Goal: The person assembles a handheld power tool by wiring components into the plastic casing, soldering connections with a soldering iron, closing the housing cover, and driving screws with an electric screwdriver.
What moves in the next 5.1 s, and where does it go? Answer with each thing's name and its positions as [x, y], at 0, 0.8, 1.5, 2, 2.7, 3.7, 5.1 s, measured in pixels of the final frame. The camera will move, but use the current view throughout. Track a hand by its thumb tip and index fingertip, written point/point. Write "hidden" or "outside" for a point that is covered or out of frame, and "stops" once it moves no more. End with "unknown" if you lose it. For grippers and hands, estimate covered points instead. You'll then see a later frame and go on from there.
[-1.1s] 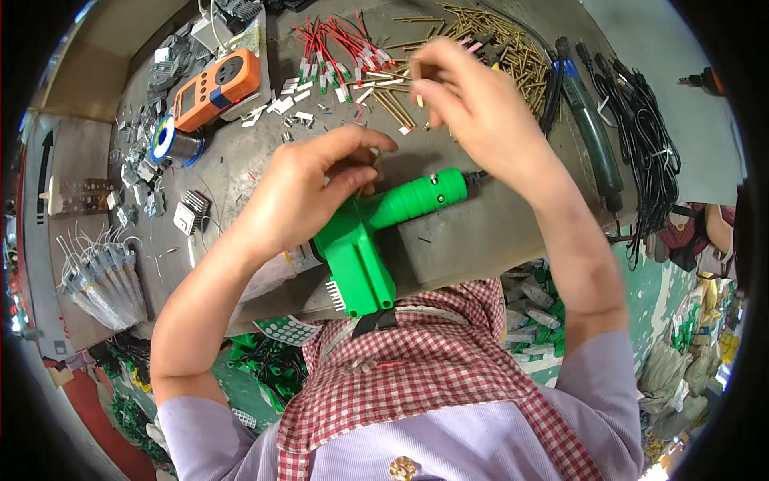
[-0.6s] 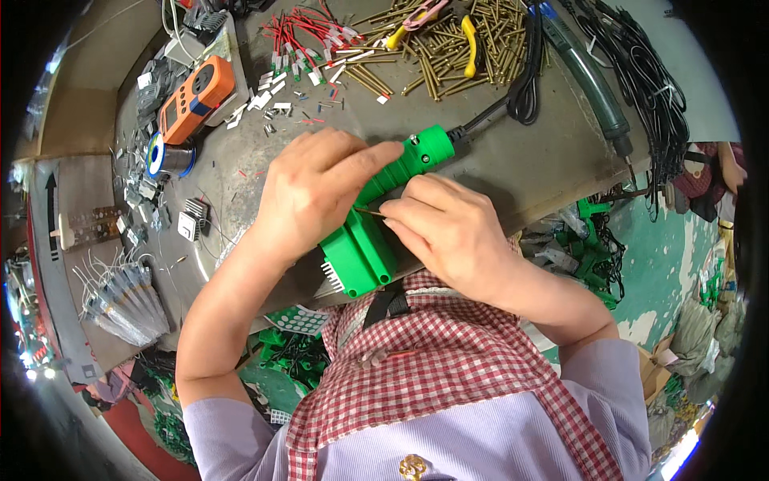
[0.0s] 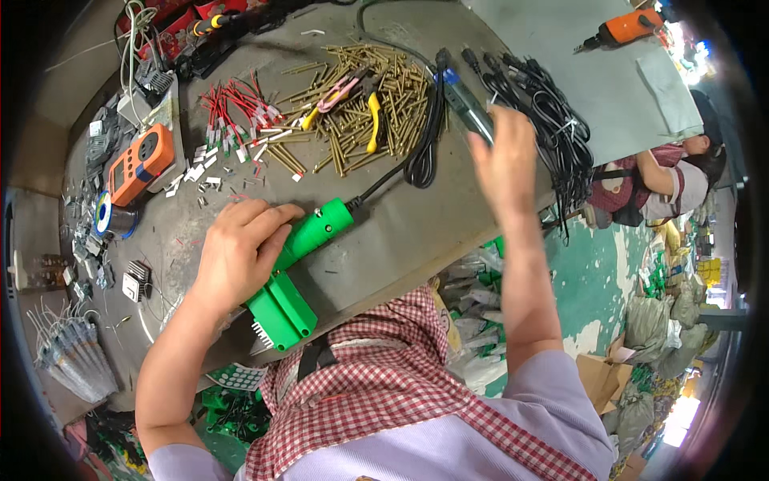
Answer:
green power tool: [272, 279] [290, 305] [291, 294] [292, 296] [306, 291] [290, 257] [302, 299]
dark electric screwdriver: [478, 120] [487, 108] [322, 171] [322, 181] [332, 257] [252, 436] [168, 265]
left hand: [284, 234]/[298, 214] [323, 260]/[314, 217] [340, 263]/[330, 227] [333, 256]/[331, 233] [343, 249]/[339, 217] [300, 280]/[271, 210] [286, 311]/[312, 284]
right hand: [470, 145]/[478, 122] [479, 106]/[464, 60] [329, 227]/[345, 130] [321, 248]/[332, 84] [310, 293]/[357, 93] [313, 435]/[234, 284] [254, 334]/[179, 222]

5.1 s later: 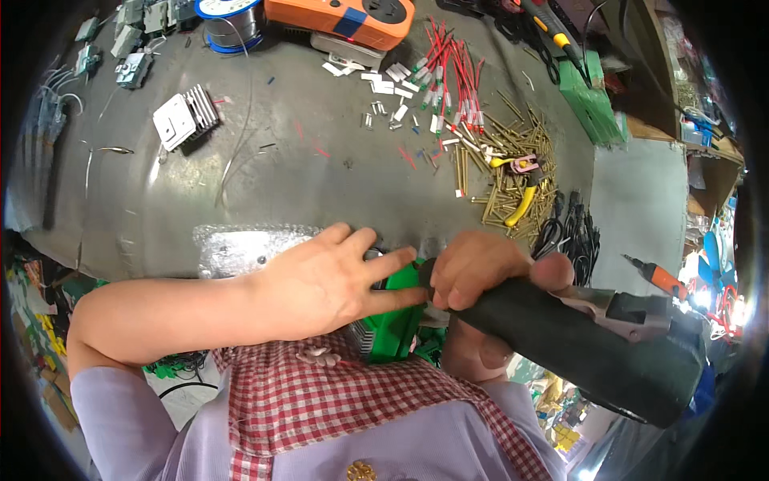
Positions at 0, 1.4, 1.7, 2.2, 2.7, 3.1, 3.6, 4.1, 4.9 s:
green power tool: [394, 301] [394, 289] [387, 288] [384, 288] [390, 287] [397, 291] [386, 285] stops
dark electric screwdriver: [565, 339] [517, 288] [512, 289] [512, 293] [508, 285] [511, 289] [514, 309] [504, 317] [534, 303]
left hand: [367, 299]/[412, 294] [352, 316]/[382, 215] [347, 314]/[373, 211] [346, 316]/[365, 204] [350, 314]/[372, 198] [359, 326]/[385, 208] [343, 308]/[374, 237] [345, 309]/[372, 239] [348, 315]/[377, 236]
right hand: [476, 373]/[545, 271] [568, 293]/[559, 262] [565, 291]/[557, 262] [563, 295]/[556, 267] [557, 290]/[551, 261] [558, 294]/[552, 265] [567, 312]/[562, 279] [553, 324]/[554, 292] [582, 298]/[565, 267]

